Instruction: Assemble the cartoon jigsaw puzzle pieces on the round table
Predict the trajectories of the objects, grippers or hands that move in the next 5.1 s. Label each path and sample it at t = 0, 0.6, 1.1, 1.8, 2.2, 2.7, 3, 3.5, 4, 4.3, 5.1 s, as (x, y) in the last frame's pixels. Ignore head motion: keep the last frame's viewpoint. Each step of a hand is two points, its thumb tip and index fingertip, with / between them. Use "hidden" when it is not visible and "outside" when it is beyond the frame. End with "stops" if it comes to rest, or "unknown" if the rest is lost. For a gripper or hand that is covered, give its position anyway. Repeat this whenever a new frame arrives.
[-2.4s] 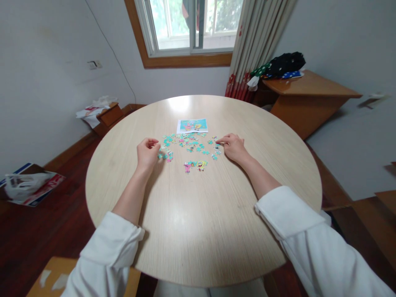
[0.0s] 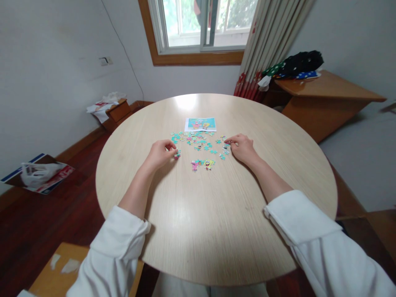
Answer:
pink and blue jigsaw piece: (177, 154) (178, 155) (179, 156) (184, 153) (185, 155) (187, 161) stops
left hand: (176, 151)/(175, 152) (179, 158)/(176, 158) (178, 159)/(177, 158) (186, 152)/(188, 150) (187, 153)/(185, 151) (187, 158)/(183, 156) (186, 160)/(183, 159) stops

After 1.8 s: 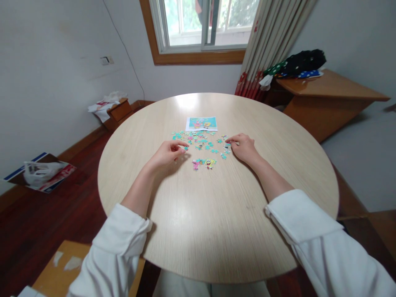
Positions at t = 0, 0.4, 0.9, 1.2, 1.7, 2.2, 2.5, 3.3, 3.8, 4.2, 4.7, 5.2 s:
pink and blue jigsaw piece: (185, 153) (186, 155) (188, 160) (189, 161) (189, 162) (188, 163) (189, 163) (189, 162) (191, 163) stops
left hand: (187, 151)/(189, 149) (188, 152)/(186, 150) (188, 157)/(184, 155) (187, 159)/(184, 158) (190, 158)/(186, 157) (189, 159)/(187, 159) (189, 160)/(187, 160) (189, 157)/(188, 157) (189, 159)/(191, 160) (190, 160)/(191, 160) stops

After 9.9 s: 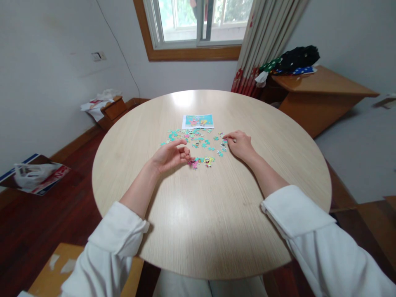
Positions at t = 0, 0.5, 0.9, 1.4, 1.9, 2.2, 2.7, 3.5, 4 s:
left hand: (185, 141)/(185, 145) (177, 135)/(178, 142) (179, 136)/(181, 143) (176, 135)/(177, 140) (154, 137)/(148, 140) (152, 136)/(147, 139) (168, 145)/(169, 146) (174, 148)/(176, 149) (172, 150)/(174, 152)
right hand: (229, 139)/(222, 140) (223, 143)/(215, 146) (214, 154)/(209, 161) (214, 153)/(208, 161) (219, 147)/(213, 153) stops

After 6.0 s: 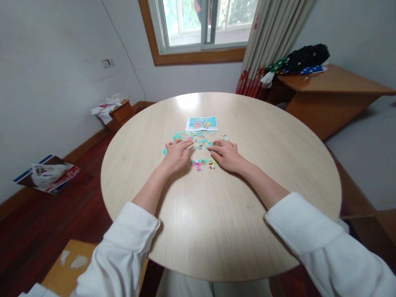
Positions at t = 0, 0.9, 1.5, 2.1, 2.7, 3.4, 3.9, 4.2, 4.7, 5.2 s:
green multicolored jigsaw piece: hidden (190, 152) (189, 153) (188, 159) (189, 166) (191, 170) stops
left hand: (187, 150)/(194, 145) (188, 149)/(186, 148) (189, 155)/(189, 152) (186, 159)/(188, 159) (187, 163)/(189, 164) (189, 168)/(189, 167) (190, 169)/(190, 169) stops

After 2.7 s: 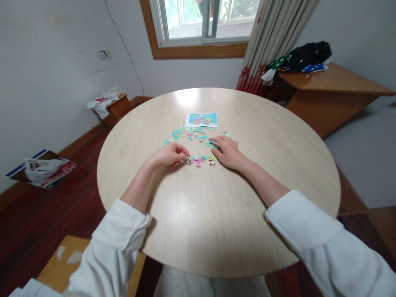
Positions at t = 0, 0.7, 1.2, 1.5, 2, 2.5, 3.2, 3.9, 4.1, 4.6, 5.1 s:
left hand: (186, 160)/(189, 160) (189, 165)/(189, 163) (189, 166)/(190, 165) (189, 165)/(193, 165) (190, 167)/(191, 167) (190, 167)/(191, 167) (189, 168)/(191, 167) (189, 168)/(190, 167) (188, 168)/(189, 166) (193, 168)/(189, 166) (194, 166)/(191, 166)

